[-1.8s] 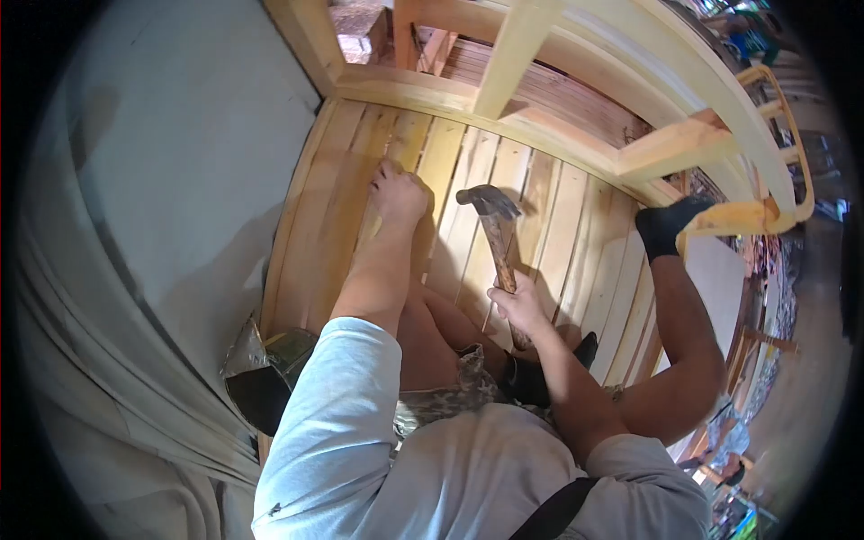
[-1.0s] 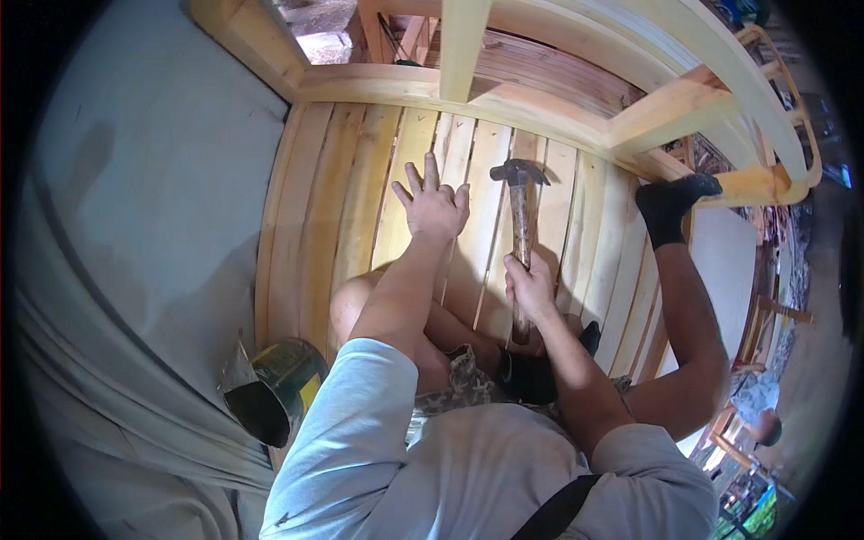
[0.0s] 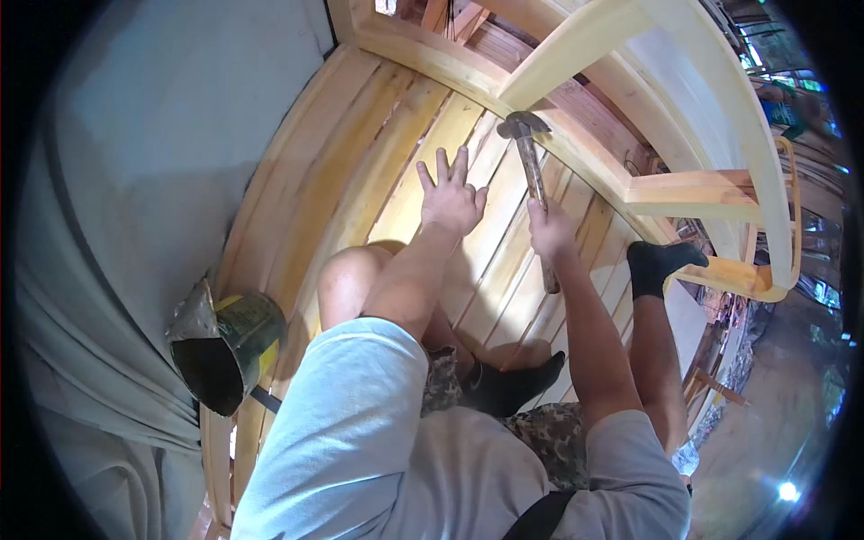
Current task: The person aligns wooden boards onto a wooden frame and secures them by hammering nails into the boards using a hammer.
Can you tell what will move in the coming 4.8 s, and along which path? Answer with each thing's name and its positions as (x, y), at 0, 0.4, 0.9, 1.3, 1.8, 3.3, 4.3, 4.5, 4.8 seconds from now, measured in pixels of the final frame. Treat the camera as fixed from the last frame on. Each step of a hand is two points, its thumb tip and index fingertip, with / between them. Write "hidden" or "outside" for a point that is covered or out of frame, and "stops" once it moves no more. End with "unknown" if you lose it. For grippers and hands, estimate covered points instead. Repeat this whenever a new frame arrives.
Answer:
claw hammer with wooden handle: (535, 186) (527, 183) (547, 160) (512, 154) (504, 157) (567, 236) (593, 212) (604, 209) (561, 218)
left hand: (485, 191)/(465, 191) (485, 192)/(465, 192) (459, 163)/(443, 165) (458, 160)/(445, 166) (457, 159)/(446, 164) (497, 202)/(479, 193) (496, 249)/(489, 217) (496, 246)/(482, 221) (495, 236)/(484, 218)
right hand: (530, 207)/(536, 211) (525, 203)/(532, 202) (539, 188)/(532, 196) (508, 177)/(505, 189) (495, 180)/(497, 187) (549, 263)/(551, 262) (576, 237)/(569, 243) (575, 232)/(574, 232) (542, 242)/(544, 244)

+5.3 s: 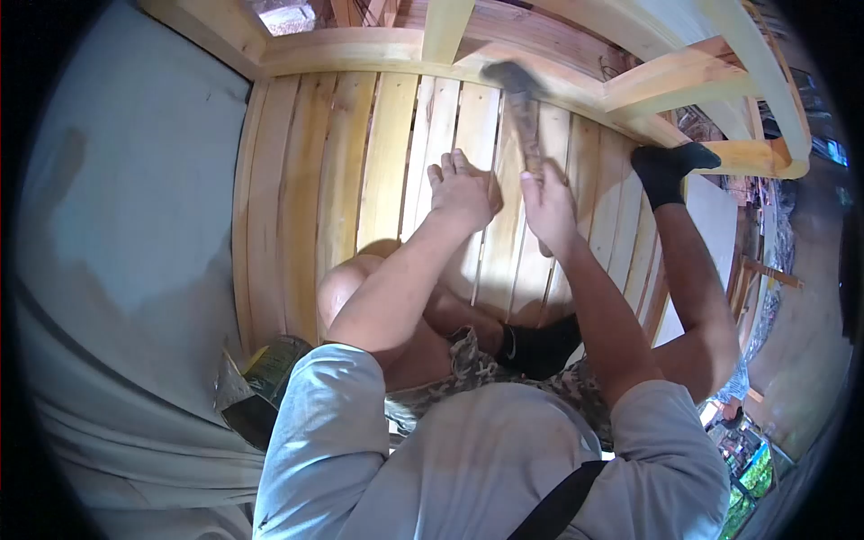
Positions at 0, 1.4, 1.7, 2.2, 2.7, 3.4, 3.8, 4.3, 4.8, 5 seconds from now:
claw hammer with wooden handle: (531, 148) (486, 120) (485, 120) (491, 119) (470, 96) (459, 93) (420, 44) (408, 67) (384, 87) (374, 54)
left hand: (489, 196)/(473, 181) (469, 182)/(451, 170) (472, 180)/(457, 172) (472, 173)/(450, 162) (453, 164)/(438, 159) (446, 154)/(425, 152) (417, 144)/(400, 139) (421, 152)/(414, 147) (421, 150)/(410, 145) (425, 151)/(406, 139)
right hand: (528, 172)/(532, 178) (494, 148)/(507, 144) (503, 143)/(513, 139) (493, 150)/(509, 149) (466, 127)/(479, 127) (454, 119)/(470, 119) (418, 91)/(436, 90) (403, 105)/(417, 98) (407, 109)/(424, 104) (370, 95)/(388, 94)

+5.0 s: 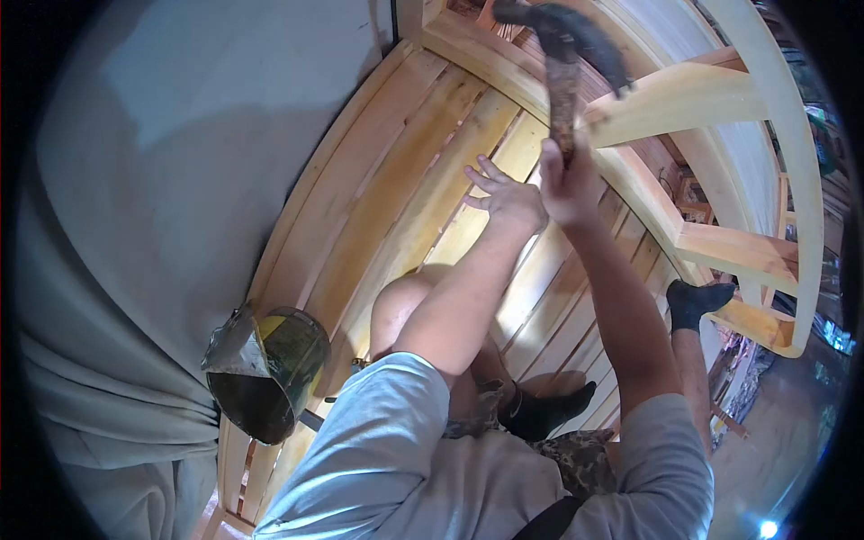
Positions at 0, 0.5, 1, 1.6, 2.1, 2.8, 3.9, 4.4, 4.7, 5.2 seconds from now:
claw hammer with wooden handle: (562, 108) (509, 109) (548, 158) (554, 263) (543, 349) (550, 401) (566, 476) (582, 486) (575, 482) (576, 480)
yellow and black tape measure: hidden hidden hidden (369, 379) (369, 379) (369, 379) (369, 379) (378, 381) (352, 422) (322, 469)
long dark metal chisel: (313, 421) (313, 421) (313, 421) (313, 421) (313, 421) (313, 421) (313, 421) (313, 421) (313, 421) (297, 436)
left hand: (534, 209)/(517, 186) (544, 208)/(516, 180) (546, 227)/(521, 213) (285, 467)/(277, 463) (279, 428)/(273, 426) (310, 468)/(303, 463) (343, 436)/(326, 423) (389, 394)/(368, 376) (385, 423)/(371, 412) (333, 469)/(319, 465)
right hand: (540, 143)/(547, 149) (523, 129)/(537, 130) (553, 185)/(561, 182) (547, 300)/(555, 296) (538, 378)/(545, 364) (539, 421)/(555, 412) (570, 483)/(579, 481) (570, 489)/(574, 486) (565, 487)/(569, 484) (566, 483)/(569, 478)

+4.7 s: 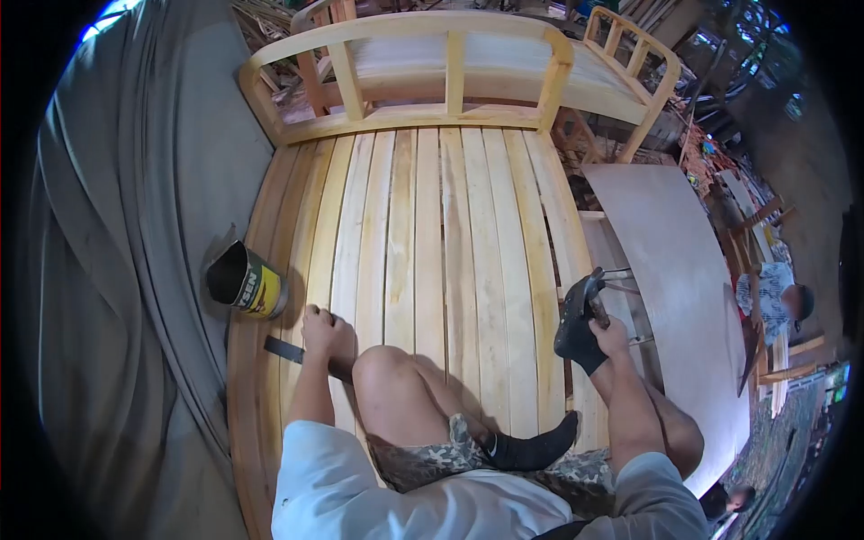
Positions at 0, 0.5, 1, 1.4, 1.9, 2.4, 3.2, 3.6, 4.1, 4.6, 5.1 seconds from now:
claw hammer with wooden handle: (598, 309) (602, 310) (605, 311) (607, 308) (605, 317) (593, 315) (592, 365) (559, 409) (558, 407) stops
open green and yellow tin can: (247, 282) (247, 282) (247, 282) (247, 282) (254, 302) (272, 378) (287, 376) (282, 375) (259, 399) (264, 394) (261, 401)
yellow and black tape measure: (313, 330) (312, 416) (296, 469) (307, 472) (323, 476) stops
long dark metal chisel: (297, 355) (290, 409) (291, 464) (302, 484) stops
left hand: (340, 323)/(328, 322) (325, 418)/(313, 421) (304, 465)/(293, 469) (325, 443)/(306, 442) (258, 307)/(249, 305) (284, 378)/(283, 375) (286, 379)/(282, 369) (291, 383)/(290, 381) (300, 388)/(301, 388) (286, 395)/(288, 394) (260, 382)/(264, 380)
right hand: (591, 321)/(599, 322) (590, 319)/(599, 322) (593, 319)/(603, 321) (594, 315)/(605, 318) (594, 324)/(608, 331) (587, 328)/(597, 331) (579, 382)/(586, 370) (549, 422)/(559, 409) (556, 417)/(559, 409) (550, 413)/(556, 405) (549, 410)/(554, 402)

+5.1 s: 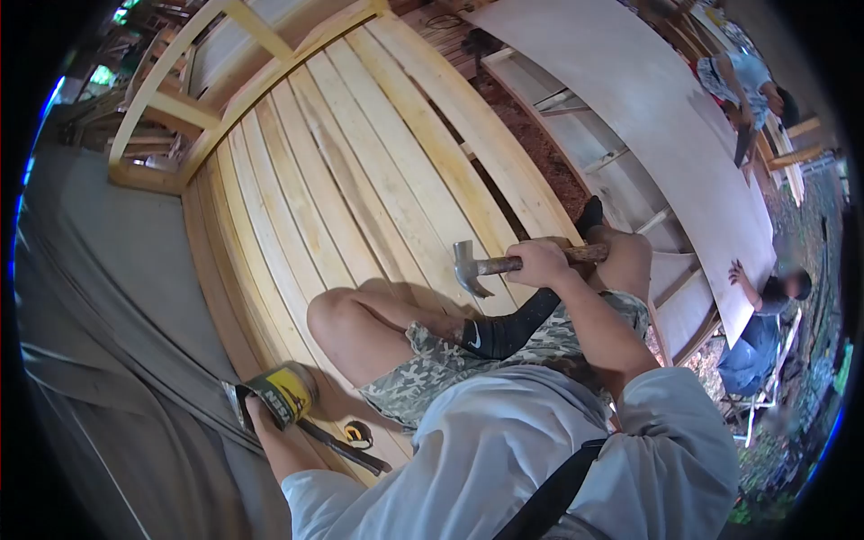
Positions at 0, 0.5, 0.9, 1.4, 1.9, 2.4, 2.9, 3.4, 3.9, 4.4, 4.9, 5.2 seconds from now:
claw hammer with wooden handle: (521, 262) (522, 280) (519, 278) (521, 279) (523, 278) (518, 278) (521, 267) stops
handful of nails: hidden hidden hidden hidden hidden hidden (252, 418) (253, 424) (326, 321) (436, 266) (415, 265) (408, 265)
left hand: (265, 383)/(268, 380) (248, 409)/(249, 407) (254, 392)/(259, 390) (275, 383)/(283, 381) (276, 382)/(286, 377) (256, 398)/(259, 391) (237, 416)/(239, 416) (238, 427)/(234, 424) (294, 302)/(313, 316) (388, 232)/(408, 254) (386, 238)/(389, 256) (380, 237)/(388, 253)
right hand: (512, 275)/(515, 263) (502, 290)/(507, 274) (502, 284)/(508, 268) (503, 284)/(506, 265) (502, 280)/(506, 263) (501, 263)/(504, 251) (487, 247)/(491, 240) (475, 261)/(475, 256) (400, 307)/(399, 299) (436, 281)/(446, 276) (438, 277)/(432, 270) (430, 302)/(433, 295)

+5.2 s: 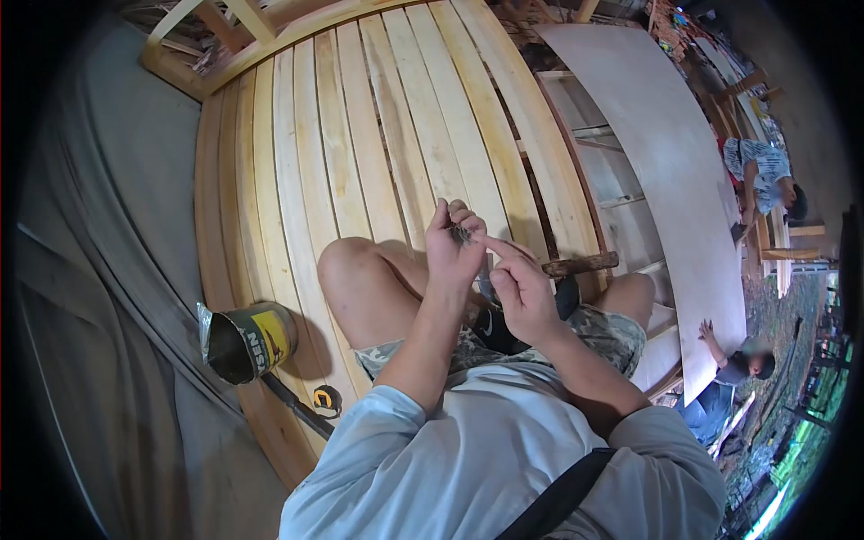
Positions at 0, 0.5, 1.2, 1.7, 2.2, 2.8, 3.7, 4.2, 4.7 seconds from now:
handful of nails: (459, 234) (454, 230) (463, 238) (463, 252) (455, 248) (466, 242) (531, 250) hidden hidden
left hand: (437, 197)/(443, 215) (435, 199)/(443, 215) (444, 209)/(456, 222) (443, 212)/(456, 237) (429, 210)/(430, 229) (448, 206)/(453, 222) (527, 257)/(522, 249) (515, 239)/(506, 229) (468, 186)/(464, 186)
right hand: (490, 273)/(491, 267) (483, 282)/(488, 280) (473, 288)/(480, 282) (478, 293)/(484, 288) (486, 282)/(489, 280) (472, 300)/(480, 296) (542, 244)/(548, 254) (516, 222)/(523, 232) (543, 282)/(550, 268)

